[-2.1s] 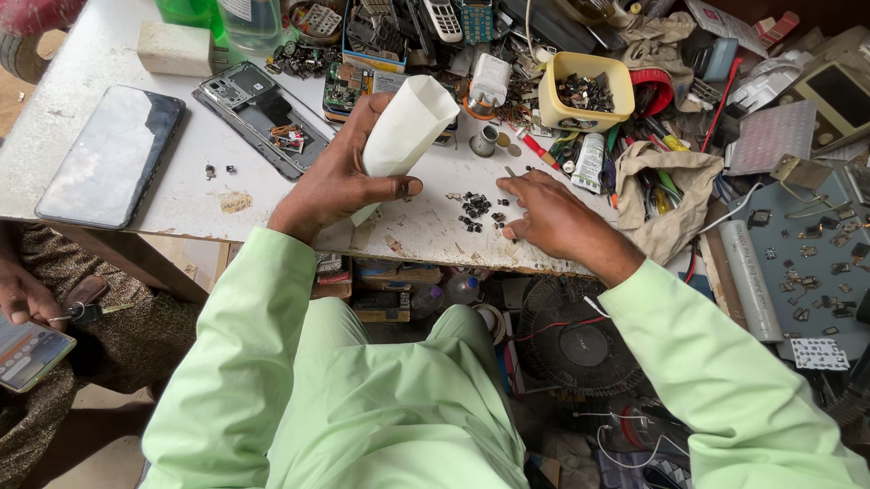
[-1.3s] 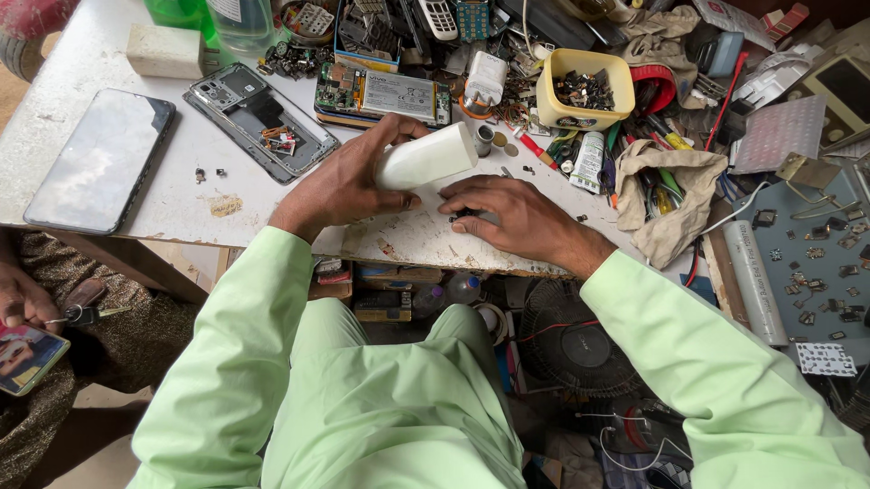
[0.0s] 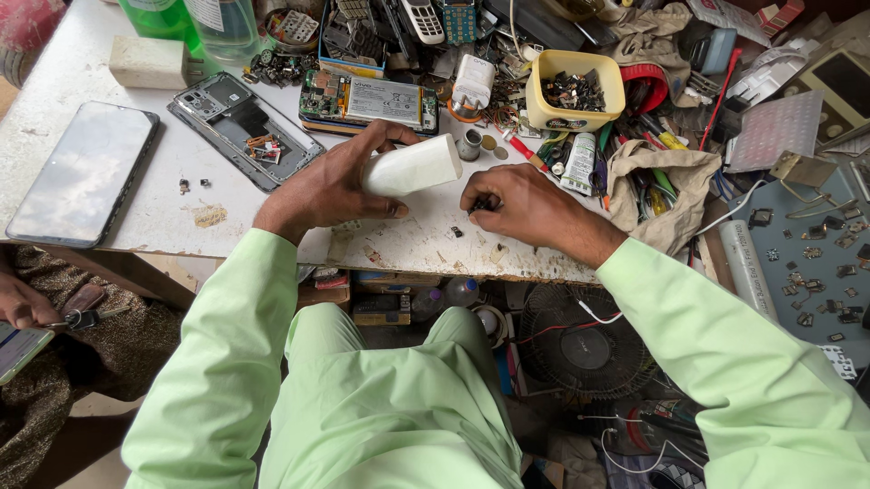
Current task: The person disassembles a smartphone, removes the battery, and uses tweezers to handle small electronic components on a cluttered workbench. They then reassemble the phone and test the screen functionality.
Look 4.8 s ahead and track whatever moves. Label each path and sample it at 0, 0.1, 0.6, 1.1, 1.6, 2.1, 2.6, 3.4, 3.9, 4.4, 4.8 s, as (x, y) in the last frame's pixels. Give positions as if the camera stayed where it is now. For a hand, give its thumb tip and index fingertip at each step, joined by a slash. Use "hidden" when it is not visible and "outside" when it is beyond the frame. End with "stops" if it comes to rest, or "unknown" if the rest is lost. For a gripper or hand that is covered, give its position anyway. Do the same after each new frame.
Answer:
white plastic pouch: (412, 166) (411, 165) (411, 168) (392, 152) (391, 141) (395, 143) (399, 147) (412, 155) (418, 156) (407, 152) (411, 154)
small bunch of black components: (484, 202) (479, 203) (464, 211) (464, 211) (464, 211) (464, 211) hidden hidden hidden (455, 222) hidden
left hand: (402, 218)/(414, 141) (402, 218)/(412, 141) (401, 218)/(409, 142) (400, 212)/(399, 130) (396, 201)/(391, 118) (399, 202)/(396, 117) (400, 205)/(397, 125) (408, 210)/(411, 130) (413, 210)/(415, 129) (404, 207)/(408, 128) (408, 209)/(408, 127)
right hand: (478, 219)/(471, 207) (475, 215)/(473, 203) (476, 151)/(472, 140) (424, 128)/(418, 115) (451, 109)/(452, 88) (479, 217)/(471, 178) (456, 235)/(446, 220) (474, 217)/(471, 206) (479, 127)/(474, 110) (464, 226)/(453, 198) (473, 148)/(477, 121)

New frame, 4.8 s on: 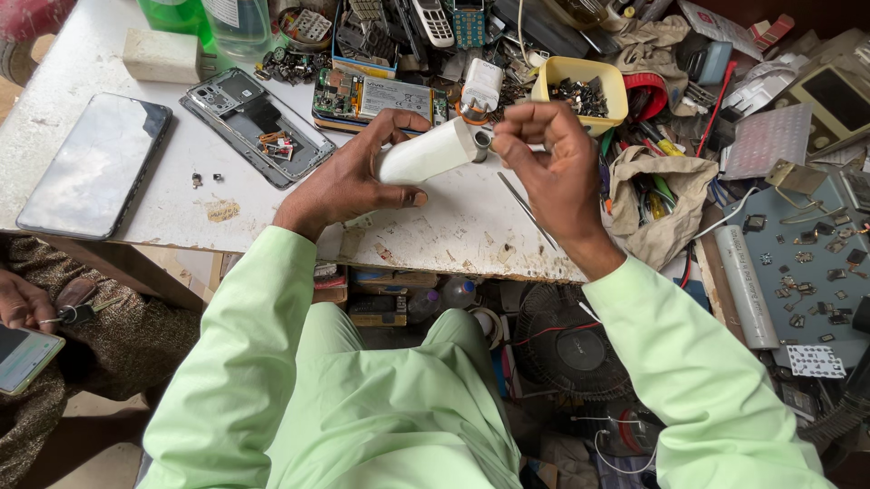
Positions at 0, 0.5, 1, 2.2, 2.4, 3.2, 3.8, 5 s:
white plastic pouch: (427, 153) (429, 115) (452, 148) (477, 160) (425, 159) (419, 160) (415, 147) (415, 147)
yellow plastic tub: (582, 94) (582, 94) (582, 94) (582, 94) (582, 94) (577, 104) (541, 126) (452, 185)
left hand: (422, 207)/(424, 127) (450, 206)/(413, 74) (448, 223)/(445, 132) (365, 167)/(348, 108) (402, 201)/(406, 155) (414, 219)/(430, 172) (419, 194)/(422, 139) (427, 214)/(396, 142)
right hand: (488, 149)/(493, 123) (457, 130)/(466, 125) (486, 152)/(496, 134) (474, 160)/(472, 154) (429, 156)/(431, 158) (587, 139)/(597, 128) (565, 177)/(575, 157) (544, 201)/(559, 175)

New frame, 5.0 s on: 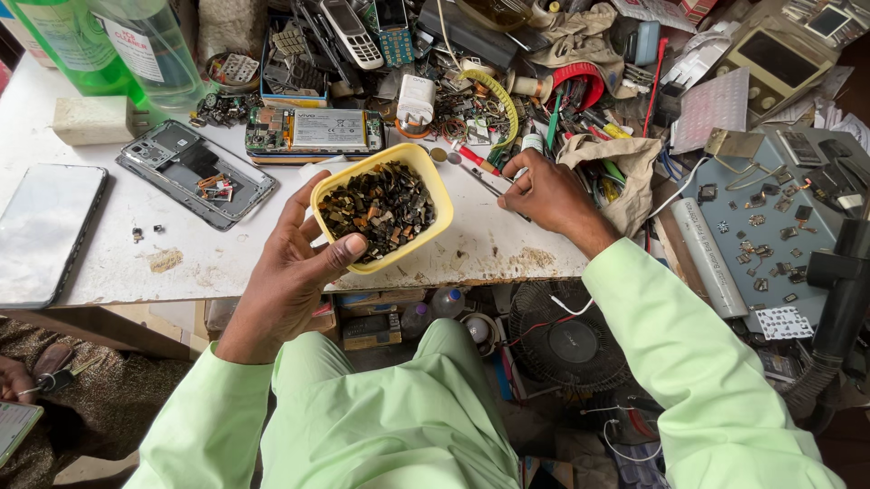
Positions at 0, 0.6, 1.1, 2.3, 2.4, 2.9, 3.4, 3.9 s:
yellow plastic tub: (382, 208) (420, 207) (427, 213) (405, 189) (404, 188) (406, 189) (401, 183) (387, 170)
pile of black and copper phone components: hidden hidden hidden hidden hidden (427, 212) (423, 217) (433, 231)
left hand: (357, 241)/(329, 174) (397, 238)/(367, 173) (405, 246)/(380, 179) (419, 249)/(374, 173) (417, 249)/(374, 173) (420, 248)/(372, 173) (417, 244)/(365, 170) (402, 227)/(339, 153)
right hand: (501, 203)/(512, 175) (500, 222)/(509, 192) (523, 209)/(522, 200) (406, 249)/(439, 177) (408, 249)/(438, 176) (418, 245)/(436, 178) (418, 249)/(409, 212) (459, 228)/(447, 214)

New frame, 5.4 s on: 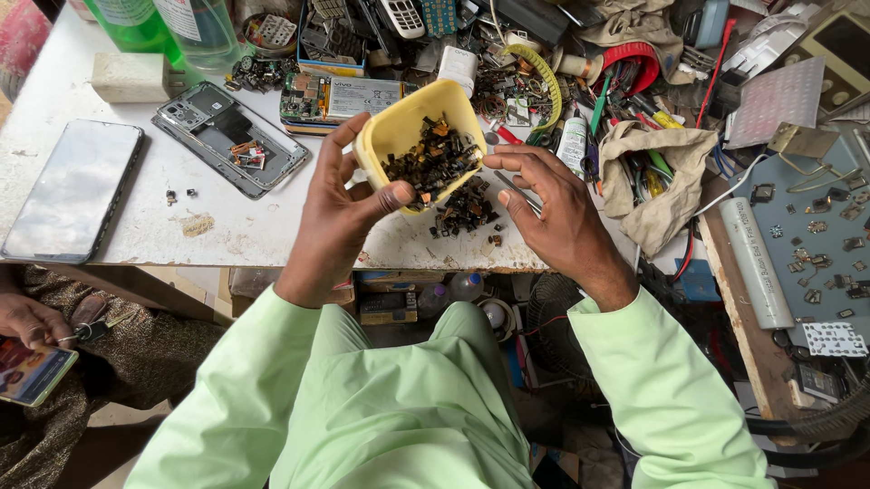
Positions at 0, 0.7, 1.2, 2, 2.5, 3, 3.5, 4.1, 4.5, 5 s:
white plastic pouch: (349, 159) (349, 159) (349, 159) (373, 159) (366, 164) stops
yellow plastic tub: (421, 147) (444, 173) (448, 187) (575, 76) (557, 77) (554, 85) stops
metal tweezers: (518, 192) (518, 192) (518, 192) (518, 192) (518, 192) (531, 197) (573, 196) (592, 193) (600, 196) (566, 180)
pile of black and copper phone components: (465, 209) (465, 209) (465, 209) (465, 209) (465, 209) (465, 209) (489, 221) (505, 213) (515, 208) (529, 201)
left hand: (407, 190)/(366, 118) (398, 197)/(394, 156) (387, 178)/(410, 167) (384, 200)/(392, 166) (377, 200)/(379, 159) (438, 241)/(413, 171) (532, 258)/(478, 152) (540, 216)/(520, 184) (555, 213)/(540, 188) (562, 218)/(530, 152)
right hand: (505, 196)/(490, 159) (505, 204)/(515, 167) (501, 218)/(498, 189) (596, 104)/(609, 90) (583, 116)/(592, 81) (541, 215)/(542, 199) (582, 217)/(582, 197) (594, 212)/(594, 192) (601, 218)/(602, 193) (559, 196)/(561, 181)

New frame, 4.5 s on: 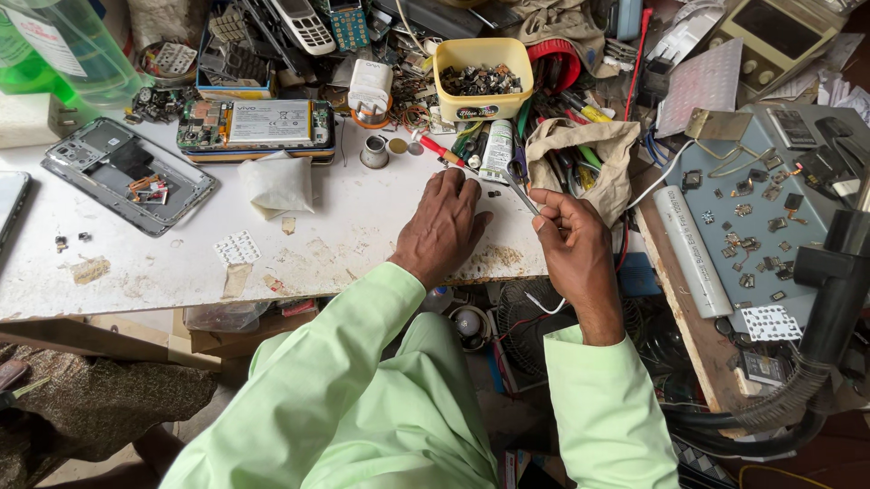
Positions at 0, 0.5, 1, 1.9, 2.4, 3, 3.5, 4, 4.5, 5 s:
metal tweezers: (527, 201) (489, 187) (530, 216) (433, 190) stops
left hand: (489, 220)/(471, 195) (485, 231)/(446, 162) (326, 258)/(284, 202) (325, 344)/(320, 313) (313, 274)/(309, 253) (321, 275)/(309, 255) stops
right hand: (536, 221)/(535, 195) (491, 202)/(493, 186) (520, 233)/(529, 221) (475, 248)/(451, 230) (466, 255)/(426, 217) (412, 238)/(411, 218) (403, 254)/(407, 232) (422, 247)/(404, 230) (420, 258)/(415, 235) (398, 234)/(401, 228)

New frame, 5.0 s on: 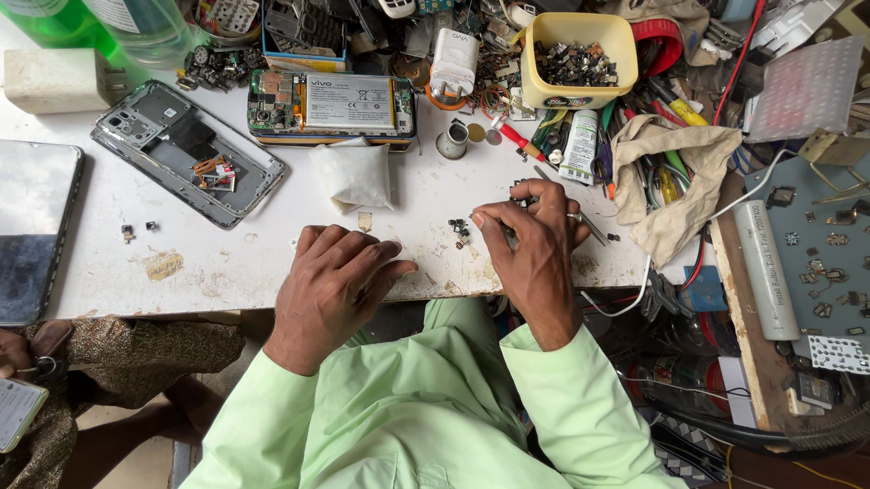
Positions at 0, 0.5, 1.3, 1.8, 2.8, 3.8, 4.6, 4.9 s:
left hand: (409, 271)/(393, 250) (406, 271)/(392, 249) (407, 271)/(392, 247) (406, 272)/(391, 248) (404, 274)/(391, 249) (385, 248)/(376, 216) (385, 252)/(376, 224) (385, 252)/(377, 226)
right hand: (481, 224)/(484, 216) (524, 248)/(495, 216) (511, 246)/(507, 222) (496, 245)/(498, 237) (447, 281)/(499, 205) (483, 295)/(503, 226) (520, 250)/(506, 220) (529, 243)/(511, 216)

